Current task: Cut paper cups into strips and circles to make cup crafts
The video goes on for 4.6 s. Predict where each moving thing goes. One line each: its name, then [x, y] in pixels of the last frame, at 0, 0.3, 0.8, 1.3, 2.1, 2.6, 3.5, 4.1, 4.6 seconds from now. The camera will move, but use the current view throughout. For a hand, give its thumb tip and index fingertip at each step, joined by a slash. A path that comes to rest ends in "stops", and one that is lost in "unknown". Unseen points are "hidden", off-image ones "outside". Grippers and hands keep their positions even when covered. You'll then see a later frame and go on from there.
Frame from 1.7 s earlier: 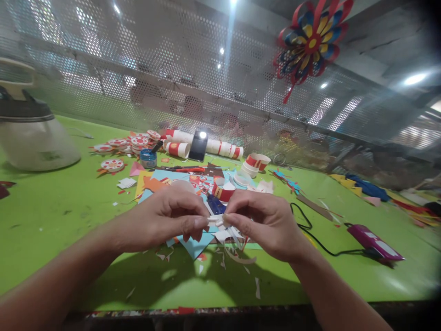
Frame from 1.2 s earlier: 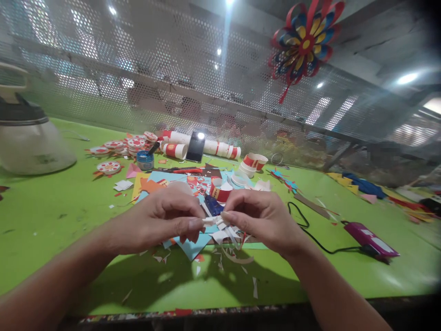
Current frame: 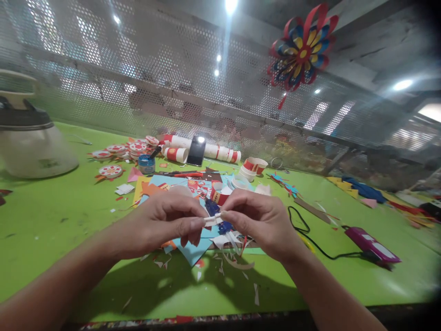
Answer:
white paper cup rim ring: [213, 220] [212, 220] [211, 220] [211, 221] [210, 222] [211, 221] [210, 220] [213, 235] [212, 239]
left hand: [206, 223]/[209, 237] [206, 222]/[209, 236] [206, 224]/[207, 239] [205, 225]/[206, 242] [204, 226]/[204, 243] [206, 225]/[204, 242] [203, 221]/[203, 238] [205, 232]/[202, 250] [204, 236]/[205, 251]
right hand: [223, 218]/[223, 219] [223, 218]/[221, 222] [223, 218]/[220, 221] [222, 220]/[219, 223] [219, 222]/[218, 226] [222, 219]/[219, 226] [220, 226]/[218, 234] [223, 243]/[224, 256] [224, 246]/[225, 258]

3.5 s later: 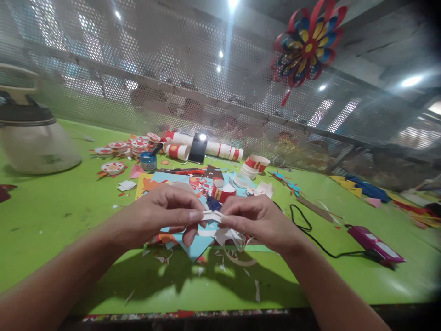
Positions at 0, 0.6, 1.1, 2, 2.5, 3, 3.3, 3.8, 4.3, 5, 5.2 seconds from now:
white paper cup rim ring: [212, 216] [214, 231] [214, 235] [214, 238] [215, 238] [216, 238] [217, 236] [218, 259] [214, 258] [212, 242] [214, 240]
left hand: [205, 218]/[205, 234] [206, 228]/[204, 246] [206, 232]/[207, 247] [210, 236]/[207, 254] [212, 237]/[202, 252] [213, 235]/[209, 228] [209, 233]/[210, 209] [203, 274]/[215, 243] [204, 268]/[212, 236] [213, 258]/[209, 233] [213, 251]/[211, 232]
right hand: [222, 222]/[220, 230] [225, 239]/[226, 252] [226, 242]/[227, 255] [225, 247]/[227, 257] [225, 244]/[228, 255] [223, 247]/[229, 257] [222, 249]/[229, 258] [231, 273]/[233, 277] [226, 269]/[217, 270] [222, 250]/[224, 260] [222, 245]/[223, 255]

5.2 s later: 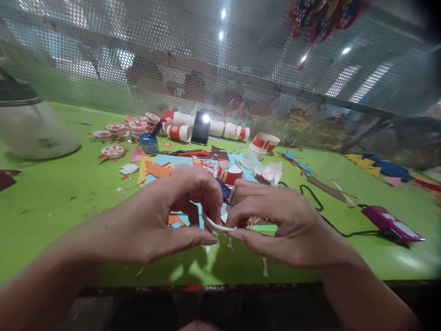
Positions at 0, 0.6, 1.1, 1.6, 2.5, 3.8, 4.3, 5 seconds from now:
white paper cup rim ring: [220, 222] [229, 189] [237, 180] [245, 171] [238, 162] [237, 169] [239, 170] [233, 176]
left hand: [219, 234]/[216, 214] [157, 140]/[163, 156] [203, 176]/[195, 194] [214, 181]/[221, 193] [230, 182]/[238, 182] [232, 179]/[229, 182] [229, 180]/[234, 182] [234, 190]/[229, 196]
right hand: [230, 229]/[231, 239] [235, 208]/[235, 219] [251, 216]/[232, 209] [247, 197]/[242, 195] [247, 176]/[247, 180] [248, 188]/[243, 196] [252, 186]/[247, 198] [252, 190]/[248, 202]

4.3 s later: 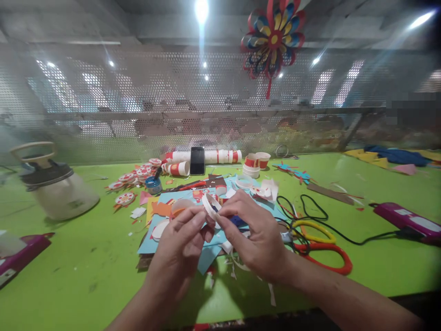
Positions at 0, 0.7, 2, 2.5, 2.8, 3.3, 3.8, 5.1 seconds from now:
white paper cup rim ring: [211, 206] [211, 210] [215, 209] [221, 232] [217, 231] [224, 228] [222, 239] [219, 229]
left hand: [205, 215]/[210, 216] [214, 221]/[211, 227] [217, 219]/[213, 222] [214, 219]/[207, 214] [207, 217]/[205, 216] [202, 227]/[207, 204] [220, 260]/[220, 210] [221, 245]/[213, 205]
right hand: [221, 218]/[218, 229] [225, 220]/[223, 231] [219, 218]/[218, 234] [231, 198]/[237, 216] [221, 211]/[214, 206] [221, 211]/[218, 196] [222, 220]/[212, 198] [219, 217]/[215, 198]

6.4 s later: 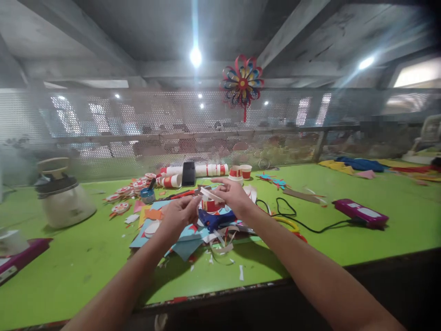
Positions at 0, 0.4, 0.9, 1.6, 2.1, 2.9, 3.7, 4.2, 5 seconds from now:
white paper cup rim ring: [211, 195] [213, 193] [210, 196] [197, 205] [193, 205] [197, 208] [197, 211] [169, 228] [145, 270]
left hand: [205, 198]/[193, 217] [225, 244]/[216, 281] [213, 246]/[217, 248] [194, 217]/[196, 221] [192, 216]/[196, 217] [193, 219]/[196, 219] [200, 223]/[200, 194] [178, 244]/[164, 197] [167, 297]/[148, 219]
right hand: [210, 186]/[209, 183] [210, 187]/[207, 185] [204, 195]/[200, 194] [209, 190]/[204, 190] [198, 212]/[199, 215] [203, 199]/[201, 193] [201, 199]/[202, 195] [226, 182]/[238, 197] [181, 252]/[182, 261]

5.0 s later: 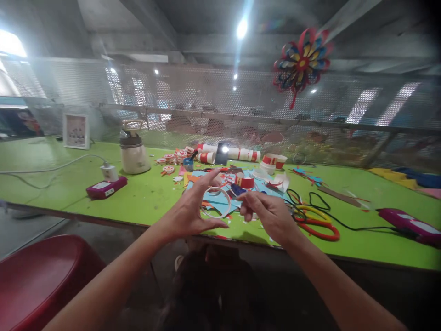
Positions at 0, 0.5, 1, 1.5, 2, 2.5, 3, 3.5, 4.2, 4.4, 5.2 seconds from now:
white paper cup rim ring: [216, 202] [249, 201] [242, 199] [241, 202] [238, 204] [229, 204] [226, 204] [225, 210] [224, 217] [225, 219] [250, 195]
left hand: [227, 225]/[221, 169] [231, 206]/[229, 185] [243, 205]/[248, 206] [244, 204]/[249, 216] [242, 204]/[246, 218] [227, 200]/[228, 205] [205, 198]/[213, 195] [213, 206]/[215, 208] [211, 205]/[215, 209] [195, 207]/[198, 208] [216, 210]/[212, 206]
right hand: [242, 198]/[236, 207] [239, 196]/[234, 188] [236, 195]/[234, 187] [234, 199]/[232, 191] [234, 199]/[232, 193] [230, 199]/[227, 190] [229, 194]/[226, 184] [232, 199]/[228, 183] [233, 198]/[226, 193] [237, 202]/[232, 194] [247, 196]/[243, 193]

